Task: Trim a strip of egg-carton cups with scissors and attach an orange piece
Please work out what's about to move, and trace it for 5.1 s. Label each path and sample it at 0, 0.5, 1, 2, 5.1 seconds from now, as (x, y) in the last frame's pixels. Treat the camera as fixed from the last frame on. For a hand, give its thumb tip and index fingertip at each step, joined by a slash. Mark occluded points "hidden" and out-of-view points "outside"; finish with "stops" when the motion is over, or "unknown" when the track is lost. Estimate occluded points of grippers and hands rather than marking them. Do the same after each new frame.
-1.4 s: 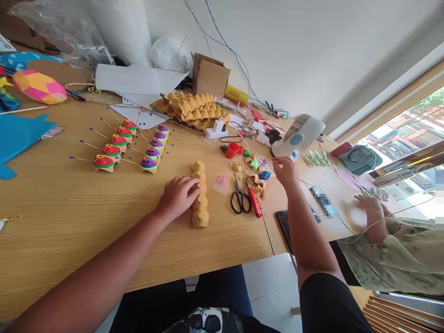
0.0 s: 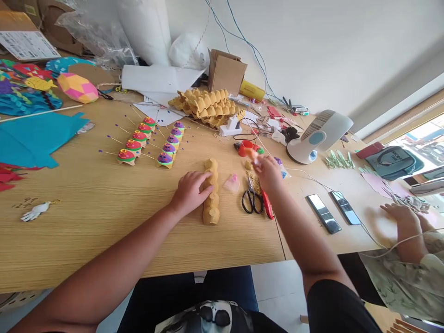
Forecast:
small clear bag of orange clay: (253, 156) (219, 186) (223, 185) (226, 185) (223, 189)
left hand: (212, 186)/(213, 175) (220, 193)/(221, 184) (215, 186)/(217, 184) (215, 184)/(214, 185) unknown
right hand: (258, 157)/(260, 159) (226, 183)/(228, 187) (216, 189)/(217, 182) (221, 187)/(218, 187) (205, 268)/(201, 261)

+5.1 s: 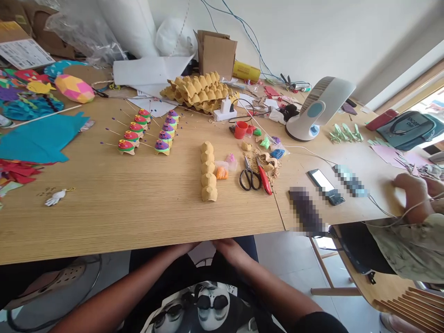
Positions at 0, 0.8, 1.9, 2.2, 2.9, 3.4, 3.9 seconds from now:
right hand: (210, 241)/(206, 237) (222, 171)/(224, 167) (218, 170)/(213, 162) (214, 174)/(212, 160) (211, 177)/(214, 162) (210, 178)/(213, 158) (214, 173)/(225, 180)

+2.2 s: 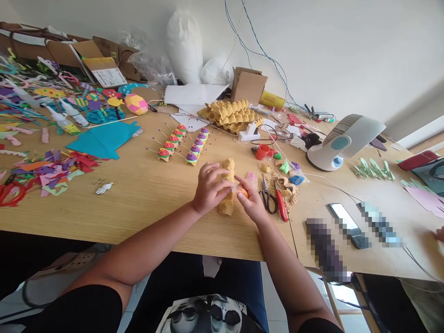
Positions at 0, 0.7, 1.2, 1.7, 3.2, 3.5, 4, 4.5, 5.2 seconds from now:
small clear bag of orange clay: (240, 190) (241, 190) (239, 187) (241, 184) (241, 180) (242, 181) (244, 187) (243, 187) (240, 191)
right hand: (235, 191)/(233, 177) (232, 194)/(235, 179) (230, 194)/(236, 175) (235, 191)/(243, 198) (239, 191)/(242, 198) (237, 194)/(239, 200) (247, 185)/(247, 176) (246, 183)/(244, 184) (248, 182)/(243, 194)

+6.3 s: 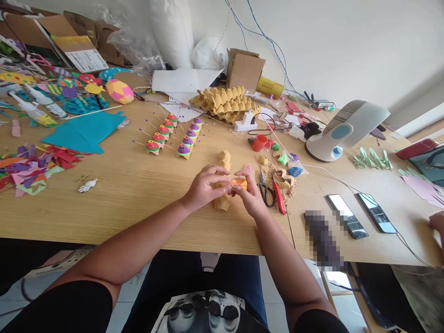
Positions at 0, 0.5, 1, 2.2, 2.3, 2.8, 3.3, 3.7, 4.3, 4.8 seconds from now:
yellow egg-carton strip: (223, 180) (223, 180) (223, 180) (223, 180) (223, 180) (223, 180) (223, 180) (223, 180) (230, 174) (231, 172)
small clear bag of orange clay: (239, 183) (240, 187) (243, 180) (240, 182) (240, 182) (239, 185) (237, 190) (250, 177) stops
small orange clay piece: hidden hidden (221, 164) (229, 186) (229, 189) (232, 194) (230, 191) (220, 169) (226, 178) (227, 184)
left hand: (230, 186)/(232, 182) (230, 188)/(231, 189) (218, 168)/(218, 162) (233, 187)/(228, 187) (234, 191)/(227, 190) (235, 194)/(221, 199) (233, 190)/(222, 195) (221, 169)/(222, 167) (227, 176)/(226, 175) (228, 181)/(228, 179)
right hand: (234, 185)/(236, 178) (229, 188)/(232, 181) (244, 176)/(242, 171) (239, 180)/(234, 182) (236, 181)/(232, 184) (234, 186)/(230, 190) (234, 186)/(231, 189) (246, 179)/(246, 175) (220, 199)/(221, 188) (222, 197)/(223, 181)

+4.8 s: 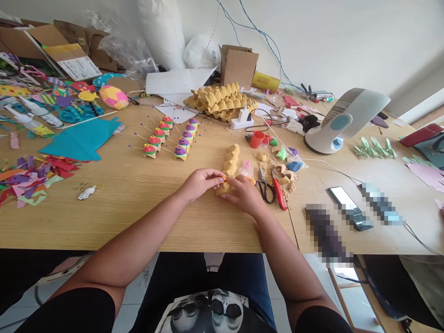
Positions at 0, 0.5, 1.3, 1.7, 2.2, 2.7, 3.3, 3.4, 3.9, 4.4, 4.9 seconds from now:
small orange clay piece: (225, 183) (228, 183) (229, 184) (230, 185) (233, 190) (231, 189) stops
left hand: (226, 179)/(226, 177) (229, 184)/(227, 179) (229, 186)/(229, 187) (230, 187)/(232, 183) (232, 192)/(235, 185) (230, 189)/(234, 184) (233, 190)/(234, 182) (232, 190)/(234, 182) (230, 187)/(237, 183) (230, 187)/(236, 184) (229, 188)/(233, 185)
right hand: (221, 196)/(222, 180) (226, 183)/(225, 181) (229, 186)/(227, 187) (230, 182)/(231, 190) (231, 189)/(232, 195) (233, 183)/(232, 196) (228, 184)/(230, 195) stops

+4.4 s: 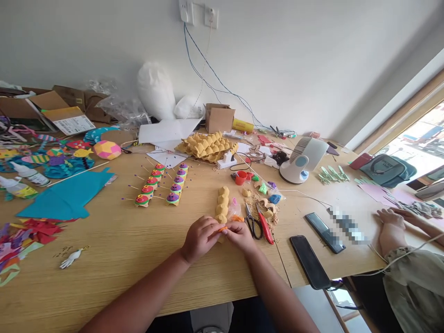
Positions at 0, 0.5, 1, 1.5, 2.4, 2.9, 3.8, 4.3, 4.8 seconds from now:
yellow egg-carton strip: (222, 211) (222, 211) (222, 211) (222, 211) (222, 211) (222, 211) (220, 212) (225, 210) (217, 201)
small orange clay piece: (222, 229) (222, 229) (223, 228) (225, 228) (224, 228) (222, 226) (219, 228) (222, 224) (217, 215)
left hand: (221, 230)/(225, 226) (220, 230)/(223, 227) (220, 228)/(224, 224) (219, 229)/(224, 225) (219, 229)/(224, 224) (219, 229)/(222, 225) (215, 224)/(216, 218) (219, 222)/(217, 216) (213, 216)/(210, 212)
right hand: (222, 231)/(221, 236) (220, 230)/(219, 236) (220, 228)/(220, 232) (217, 233)/(222, 234) (218, 230)/(218, 233) (219, 229)/(219, 234) (221, 223)/(223, 234) (227, 220)/(228, 231) (220, 212)/(219, 221)

